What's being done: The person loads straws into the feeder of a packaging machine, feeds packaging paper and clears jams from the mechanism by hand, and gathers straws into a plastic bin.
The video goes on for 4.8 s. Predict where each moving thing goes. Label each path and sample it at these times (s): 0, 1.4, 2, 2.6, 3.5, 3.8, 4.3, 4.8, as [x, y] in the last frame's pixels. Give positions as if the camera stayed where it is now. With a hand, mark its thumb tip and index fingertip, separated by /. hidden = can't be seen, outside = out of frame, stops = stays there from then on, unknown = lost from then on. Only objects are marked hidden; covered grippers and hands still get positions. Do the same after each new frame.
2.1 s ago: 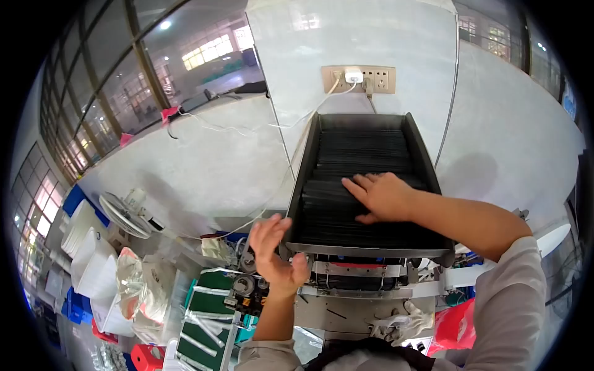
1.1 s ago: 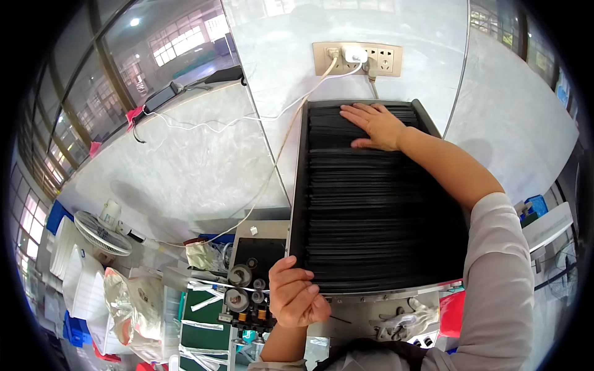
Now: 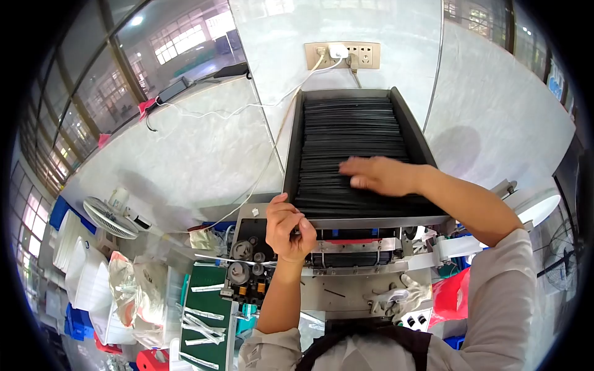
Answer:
left hand: [305, 217]/[300, 215] [345, 333]/[341, 330] outside outside outside outside outside outside
right hand: [352, 182]/[342, 170] [402, 225]/[412, 219] [406, 221]/[410, 209] [396, 216]/[399, 199] [389, 200]/[389, 176] [378, 335]/[374, 329] outside outside

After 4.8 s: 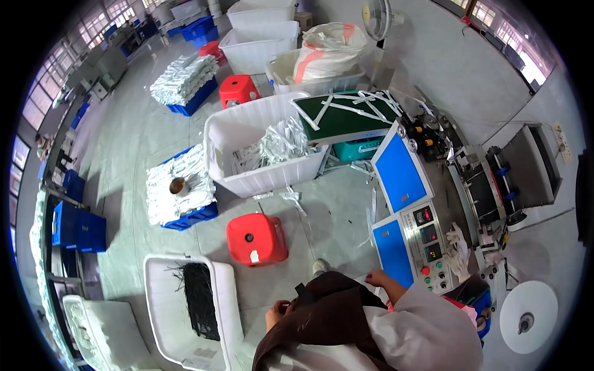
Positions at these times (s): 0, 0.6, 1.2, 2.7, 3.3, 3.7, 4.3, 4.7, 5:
bunch of wrapped straws: hidden hidden [334, 97] [293, 106] [282, 135] [284, 138] hidden hidden hidden
left hand: [292, 306]/[287, 303] [305, 230]/[303, 227] [305, 170]/[304, 172] [283, 121]/[285, 127] [282, 149]/[268, 146] [276, 151]/[266, 152] [291, 140]/[278, 131] [287, 142]/[279, 133] [280, 150]/[278, 150]
right hand: [364, 282]/[367, 280] [357, 239]/[358, 239] [345, 178]/[346, 180] [302, 125]/[306, 118] [297, 143]/[299, 139] [298, 142]/[299, 135] [298, 142]/[308, 139] [299, 143]/[307, 142] [284, 139]/[286, 135]

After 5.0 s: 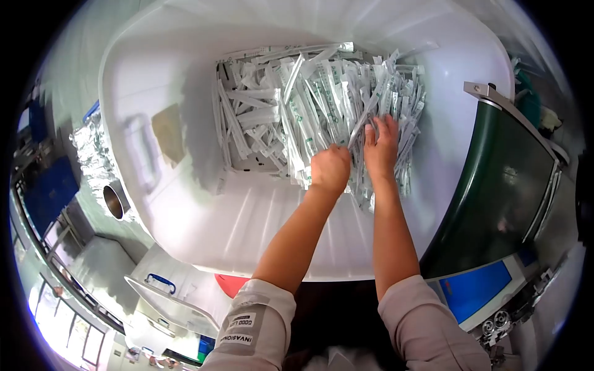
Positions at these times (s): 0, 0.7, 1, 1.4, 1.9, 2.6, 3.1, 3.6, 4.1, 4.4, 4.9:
single wrapped straw: [366, 113] [278, 240] hidden hidden hidden hidden hidden hidden hidden hidden hidden
few wrapped straws: hidden hidden [382, 141] [346, 107] hidden hidden [363, 113] [381, 115] hidden hidden hidden
left hand: [343, 159]/[338, 159] [239, 251]/[235, 246] [346, 84]/[301, 65] [334, 152]/[310, 122] [313, 149]/[269, 138] [304, 150]/[293, 138] [314, 134]/[288, 119] [341, 136]/[323, 111] [325, 313]/[316, 302] [380, 303]/[377, 293] [444, 342]/[443, 341]
right hand: [368, 127]/[379, 115] [363, 121]/[384, 101] [361, 153]/[366, 145] [351, 149]/[375, 132] [309, 114]/[289, 95] [305, 122]/[306, 118] [380, 176]/[383, 172] [355, 176]/[371, 166] [401, 351]/[404, 342] [439, 362]/[442, 353] outside

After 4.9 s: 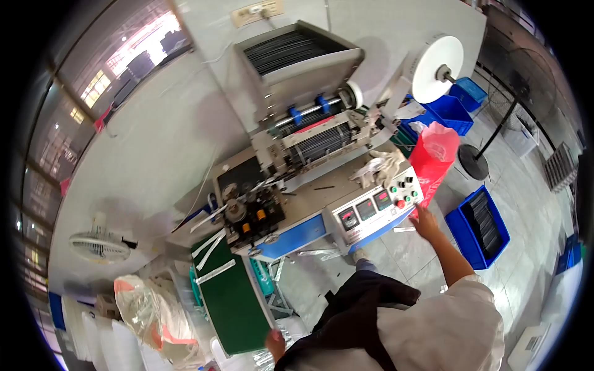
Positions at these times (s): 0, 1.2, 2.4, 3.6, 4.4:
left hand: [279, 332]/[277, 336] [302, 45]/[292, 53] [280, 52]/[268, 57] [280, 54]/[269, 63] [283, 56]/[271, 64]
right hand: [410, 221]/[415, 204] [398, 66]/[403, 62] [406, 51]/[406, 48] [393, 190]/[391, 187] [403, 204]/[407, 202]

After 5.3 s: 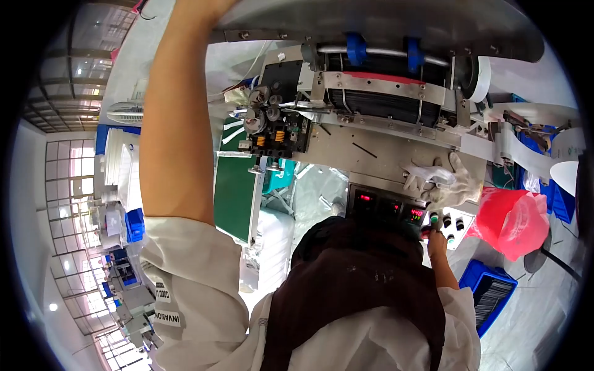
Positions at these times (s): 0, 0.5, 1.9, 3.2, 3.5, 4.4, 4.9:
few black straws: hidden hidden hidden hidden hidden [341, 129] [295, 122]
white paper wrapper scrap: hidden hidden [228, 109] [221, 111] [222, 110] [215, 111] [201, 108]
white packaging paper strip: hidden hidden [304, 104] [297, 104] [299, 106] [289, 101] [289, 101]
left hand: outside [162, 89]/[151, 82] [225, 112]/[225, 111] [212, 113]/[213, 111] [213, 110]/[215, 108] [207, 111]/[208, 109] [201, 123]/[204, 119]
right hand: [431, 233]/[431, 236] [363, 183]/[362, 175] [313, 108]/[310, 113] [313, 106]/[308, 112] [316, 108]/[314, 112] [356, 131]/[355, 137] [216, 107]/[224, 101]

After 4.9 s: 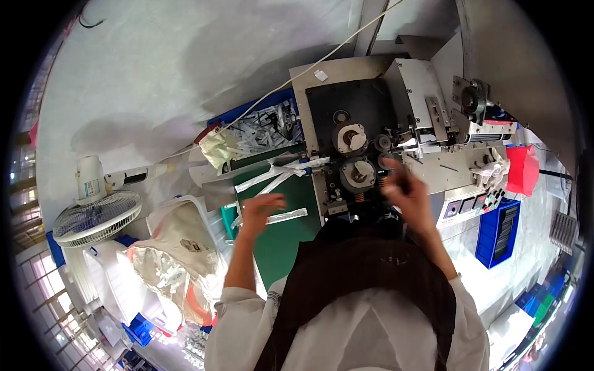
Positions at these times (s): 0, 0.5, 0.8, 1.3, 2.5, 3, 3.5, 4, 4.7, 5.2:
few black straws: [434, 168] [441, 194] [436, 197] [412, 182] [435, 191] [392, 176] [499, 176] hidden hidden hidden
white paper wrapper scrap: [260, 179] [263, 180] [263, 180] [247, 195] [139, 277] hidden hidden hidden hidden hidden
left hand: [275, 204]/[277, 195] [326, 166]/[323, 160] [324, 165]/[324, 163] [250, 200]/[251, 198] [140, 252]/[128, 262] [391, 212]/[395, 215] [387, 236]/[391, 235] [371, 194]/[370, 192] [403, 146]/[397, 142] [393, 140]/[392, 137]
right hand: [394, 181]/[393, 168] [434, 178]/[428, 180] [428, 181]/[421, 183] [400, 172]/[393, 178] [444, 158]/[434, 170] [384, 160]/[381, 171] [489, 197]/[483, 191] unknown

